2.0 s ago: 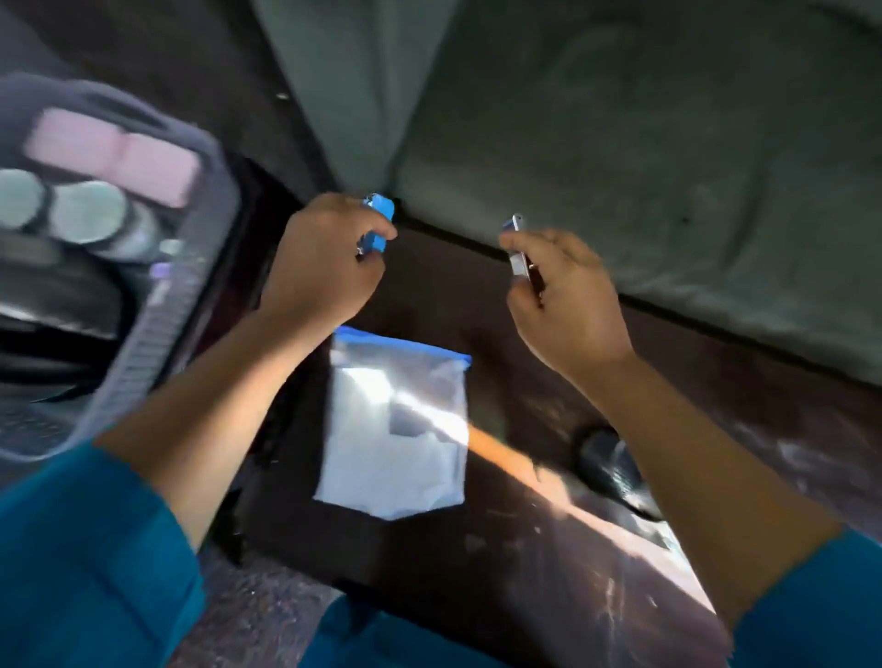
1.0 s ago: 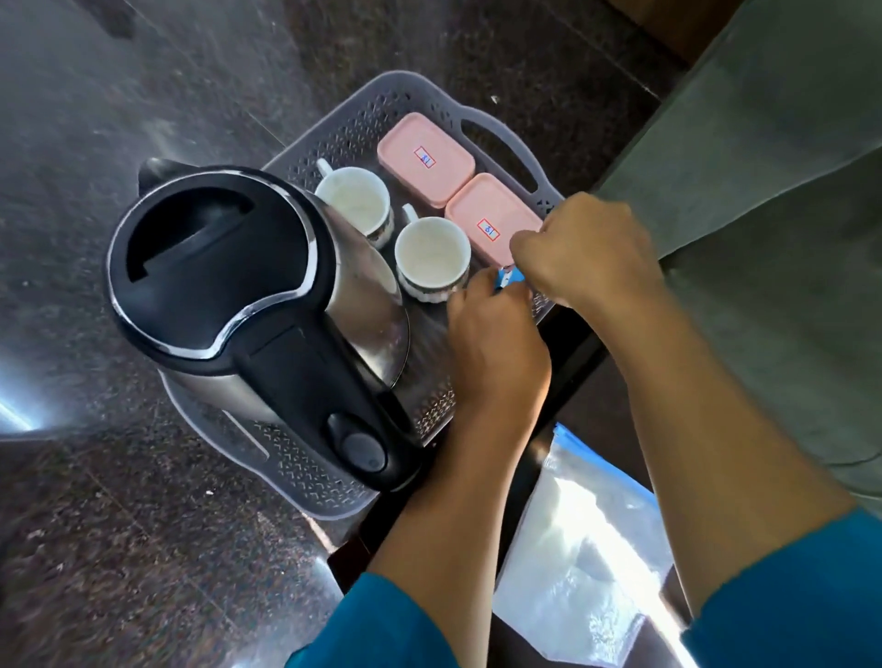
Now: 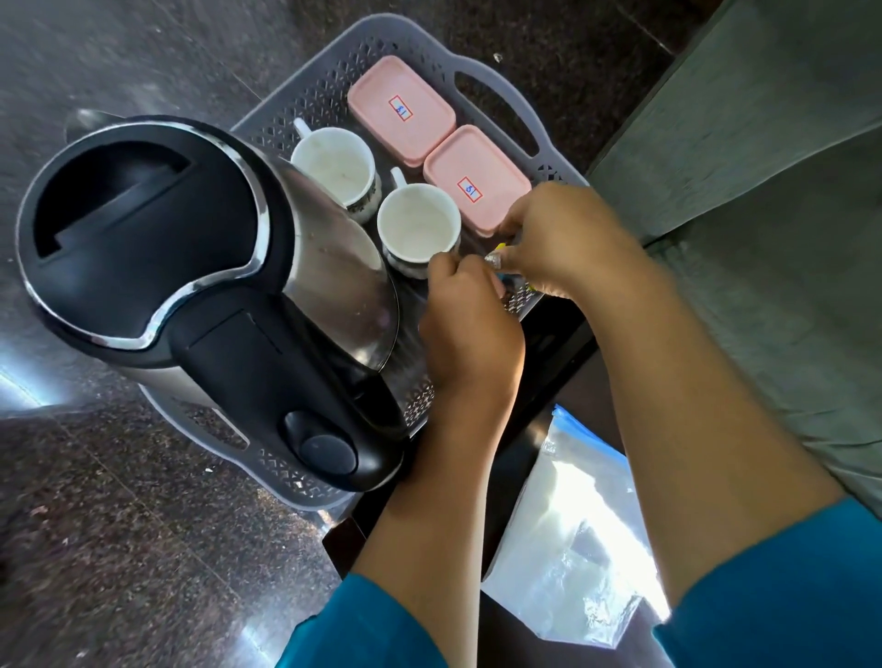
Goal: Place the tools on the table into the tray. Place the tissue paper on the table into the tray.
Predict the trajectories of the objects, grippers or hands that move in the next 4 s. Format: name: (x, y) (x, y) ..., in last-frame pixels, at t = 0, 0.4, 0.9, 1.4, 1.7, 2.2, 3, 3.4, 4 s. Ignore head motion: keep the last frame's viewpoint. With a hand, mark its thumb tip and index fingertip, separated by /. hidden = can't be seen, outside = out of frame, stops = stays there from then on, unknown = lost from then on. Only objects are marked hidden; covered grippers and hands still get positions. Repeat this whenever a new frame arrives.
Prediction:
blue staple remover: (494, 275) (489, 285) (455, 282) stops
silver and yellow stapler: (500, 255) (489, 265) (477, 266) (470, 264) (484, 264) (511, 263) stops
clear zip bag with blue seal, holding tissues: (579, 534) (579, 534) (579, 534) (579, 534) (579, 534) (579, 534) (586, 537) outside hidden
left hand: (473, 295)/(493, 283) (479, 299)/(468, 279) (482, 324)/(461, 308) (517, 349)/(450, 290) (537, 403)/(483, 344) (558, 396)/(541, 374) (648, 562)/(640, 508) outside/(865, 646) unknown
right hand: (496, 253)/(506, 222) (523, 250)/(512, 223) (469, 287)/(440, 267) (468, 284)/(446, 264) (479, 287)/(464, 277) (568, 296)/(563, 275) (643, 571)/(653, 537) outside unknown

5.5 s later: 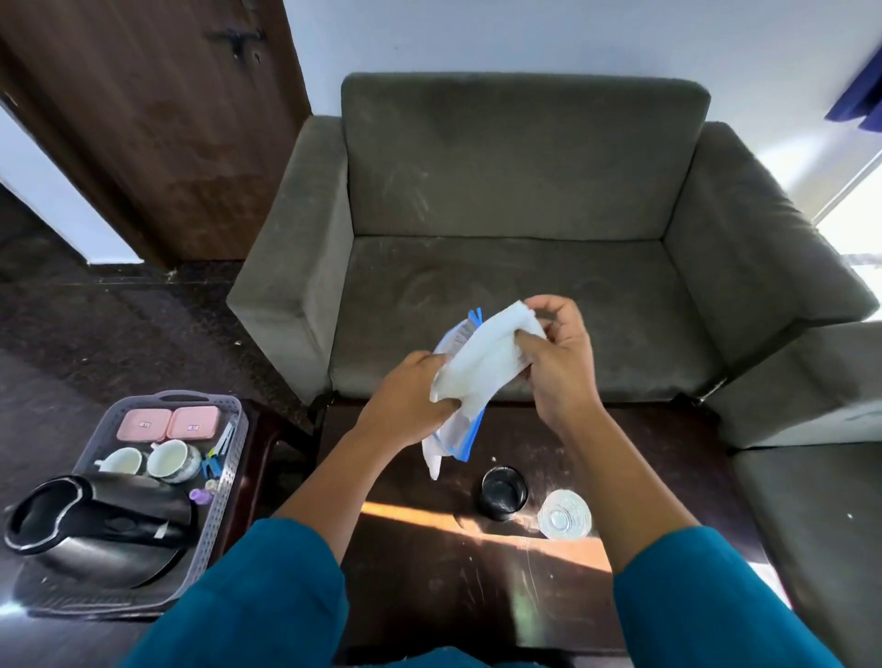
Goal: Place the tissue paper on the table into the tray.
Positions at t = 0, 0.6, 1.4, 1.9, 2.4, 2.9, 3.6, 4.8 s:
clear zip bag with blue seal, holding tissues: (452, 406) (475, 496) (463, 471) (470, 481) (464, 482) (457, 453) (400, 400) (338, 420)
folded white tissue paper: (488, 358) (517, 428) (517, 498) (511, 507) (501, 489) (507, 495) stops
left hand: (454, 398)/(448, 365) (509, 417)/(509, 448) (460, 481)/(451, 465) (458, 488)/(460, 465) (451, 477)/(456, 470) (437, 444)/(446, 427) (365, 389)/(361, 374) (306, 434)/(309, 405)
right hand: (518, 341)/(524, 306) (520, 390)/(552, 368) (525, 493)/(526, 495) (518, 500)/(518, 479) (517, 474)/(522, 473) (469, 438)/(467, 430) (438, 410)/(434, 380) (418, 367)/(401, 358)

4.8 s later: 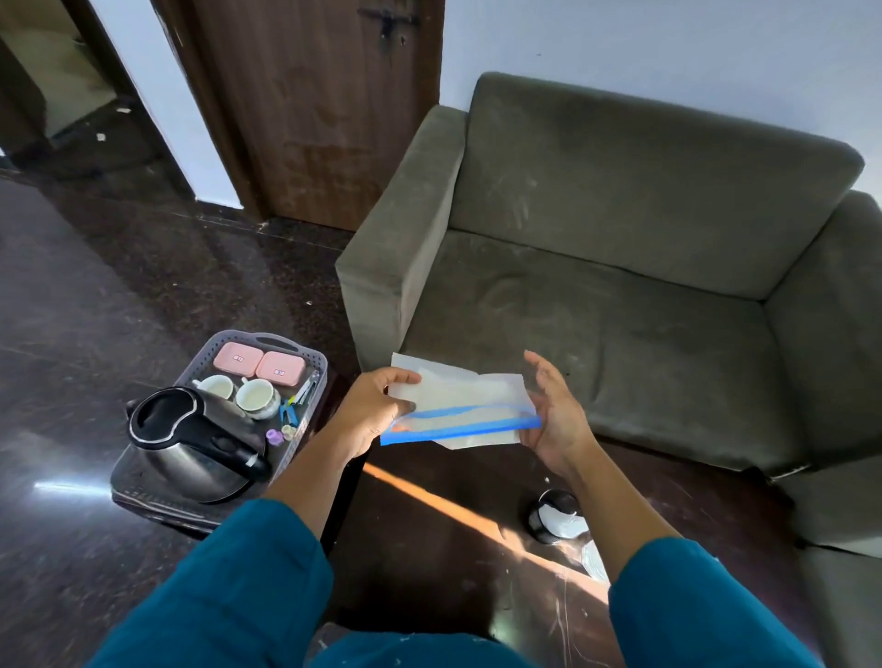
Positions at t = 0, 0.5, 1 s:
clear zip bag with blue seal, holding tissues: (460, 405) (449, 391) (291, 344)
left hand: (413, 409)/(422, 383) (403, 400)/(408, 373) (225, 366)/(232, 355)
right hand: (533, 374)/(517, 360) (485, 425)/(486, 374) (348, 361)/(345, 341)

